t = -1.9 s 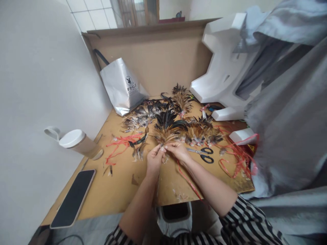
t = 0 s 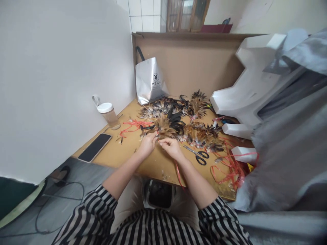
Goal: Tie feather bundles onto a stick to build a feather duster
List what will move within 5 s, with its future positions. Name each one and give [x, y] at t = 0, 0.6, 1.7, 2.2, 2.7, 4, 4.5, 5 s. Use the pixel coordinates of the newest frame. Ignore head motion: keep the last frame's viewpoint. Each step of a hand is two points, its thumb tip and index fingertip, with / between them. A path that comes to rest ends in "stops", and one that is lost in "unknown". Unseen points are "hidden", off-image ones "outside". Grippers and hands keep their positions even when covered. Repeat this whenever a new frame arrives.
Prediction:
feather duster on a stick: [166, 127] [168, 153] [141, 129] [142, 128] [160, 129] [170, 131] [171, 130] [173, 127]
red tying string: [177, 171] [191, 175] hidden hidden [153, 177] [163, 167] [161, 167] [169, 170]
left hand: [157, 138]/[160, 134] [147, 151]/[156, 146] [119, 140]/[122, 136] [116, 138]/[120, 135] [142, 142]/[142, 139] [156, 148]/[160, 142] [157, 145]/[161, 139] [163, 146]/[163, 142]

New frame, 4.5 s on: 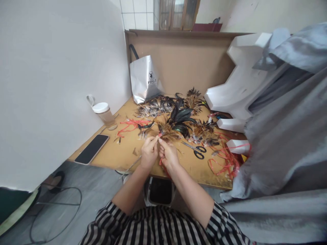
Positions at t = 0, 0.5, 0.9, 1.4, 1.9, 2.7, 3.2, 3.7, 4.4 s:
feather duster on a stick: [170, 127] [172, 124] [163, 122] [161, 122] [157, 121] [152, 122] [155, 121] [158, 120] [161, 121]
red tying string: [162, 163] [170, 165] [174, 163] [173, 163] [180, 166] [173, 160] stops
small brown feather bundle: hidden hidden hidden hidden hidden [177, 128] [178, 129] [174, 126] [158, 134]
left hand: [157, 143]/[161, 136] [163, 143]/[162, 139] [164, 141]/[165, 140] [161, 142]/[162, 140] [158, 139]/[158, 140] [155, 140]/[155, 140] [158, 138]/[157, 138] [161, 137]/[161, 138] [162, 141]/[162, 142]
right hand: [159, 139]/[163, 145] [164, 139]/[166, 144] [162, 139]/[162, 143] [160, 139]/[162, 144] [168, 142]/[166, 146] [177, 135]/[179, 134] [180, 134]/[180, 135] [177, 130]/[179, 131] [163, 141]/[161, 139]

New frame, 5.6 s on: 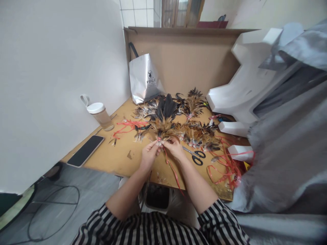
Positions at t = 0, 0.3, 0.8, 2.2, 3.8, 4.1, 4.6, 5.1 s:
feather duster on a stick: [163, 125] [164, 125] [166, 127] [152, 124] [140, 149] [148, 128] [159, 132] [157, 129]
red tying string: [172, 169] [172, 169] [172, 169] [170, 170] hidden [160, 173] [159, 182] [156, 181]
left hand: [159, 143]/[162, 142] [161, 145]/[162, 143] [162, 146]/[163, 142] [151, 141]/[152, 145] [102, 164]/[111, 161] [127, 152]/[130, 147] [149, 149]/[148, 146] [148, 148]/[148, 144]
right hand: [161, 141]/[161, 143] [162, 142]/[161, 142] [162, 144]/[161, 141] [157, 145]/[155, 147] unknown

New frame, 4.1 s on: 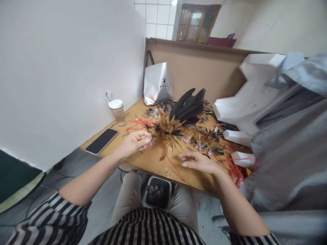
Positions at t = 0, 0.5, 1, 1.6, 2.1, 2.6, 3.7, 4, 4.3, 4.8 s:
feather duster on a stick: [170, 124] [175, 130] [172, 128] [171, 126] [167, 124] [164, 124] [159, 126] stops
red tying string: [173, 165] [173, 172] [170, 171] [173, 172] [175, 171] [177, 170] [177, 162] stops
small brown feather bundle: hidden hidden hidden hidden hidden hidden [196, 139] [195, 138] [176, 133] [165, 136]
left hand: [152, 141]/[152, 139] [165, 144]/[164, 141] [162, 143]/[163, 140] [164, 142]/[165, 138] [167, 139]/[166, 137] [168, 143]/[168, 141] [162, 144]/[162, 143] stops
right hand: [183, 165]/[178, 160] [169, 147]/[167, 147] [165, 145]/[163, 145] [167, 142]/[163, 140] [168, 141]/[165, 139] [169, 143]/[166, 142] [196, 145]/[197, 146] [197, 141]/[200, 144] [180, 138]/[183, 141] [164, 144]/[164, 147]

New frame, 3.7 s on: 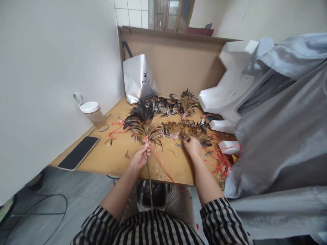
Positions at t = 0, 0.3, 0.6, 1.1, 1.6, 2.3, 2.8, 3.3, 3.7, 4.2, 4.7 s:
feather duster on a stick: [143, 127] [143, 127] [144, 127] [145, 129] [148, 128] [154, 129] [154, 129] [153, 129] [153, 128] [160, 132] [164, 154]
red tying string: [163, 165] [163, 165] [163, 165] [163, 165] [163, 165] [160, 167] [161, 170] [167, 175] [165, 178] [172, 186] [182, 188]
small brown feather bundle: [184, 134] [182, 134] [162, 133] [151, 137] [153, 136] hidden hidden hidden hidden hidden hidden
left hand: [149, 146]/[149, 144] [149, 146]/[149, 145] [150, 146]/[150, 145] [149, 146]/[150, 146] [151, 146]/[153, 146] [152, 147]/[154, 147] [156, 151]/[156, 146] unknown
right hand: [184, 140]/[186, 141] [185, 137]/[188, 139] [165, 138]/[170, 140] [150, 146]/[151, 148] [150, 143]/[153, 145] [151, 144]/[154, 150] [153, 146]/[156, 151] [152, 151]/[155, 153] [151, 152]/[151, 155] [151, 154]/[150, 156] [147, 143]/[148, 143]

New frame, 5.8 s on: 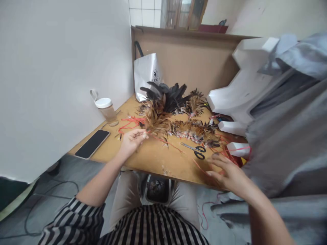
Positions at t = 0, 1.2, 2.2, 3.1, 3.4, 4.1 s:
feather duster on a stick: [157, 116] [163, 125] [168, 125] [154, 123] [156, 119] [166, 117]
red tying string: [189, 157] [161, 153] [177, 169] [176, 151] stops
left hand: [148, 136]/[148, 133] [156, 145]/[157, 139] [162, 142]/[164, 143] [154, 140]/[153, 140] [157, 134]/[156, 135] [167, 131]/[167, 132]
right hand: [207, 174]/[203, 166] [158, 144]/[156, 145] [164, 142]/[162, 144] [177, 134]/[176, 135] [177, 131]/[178, 133] [172, 131]/[174, 132]

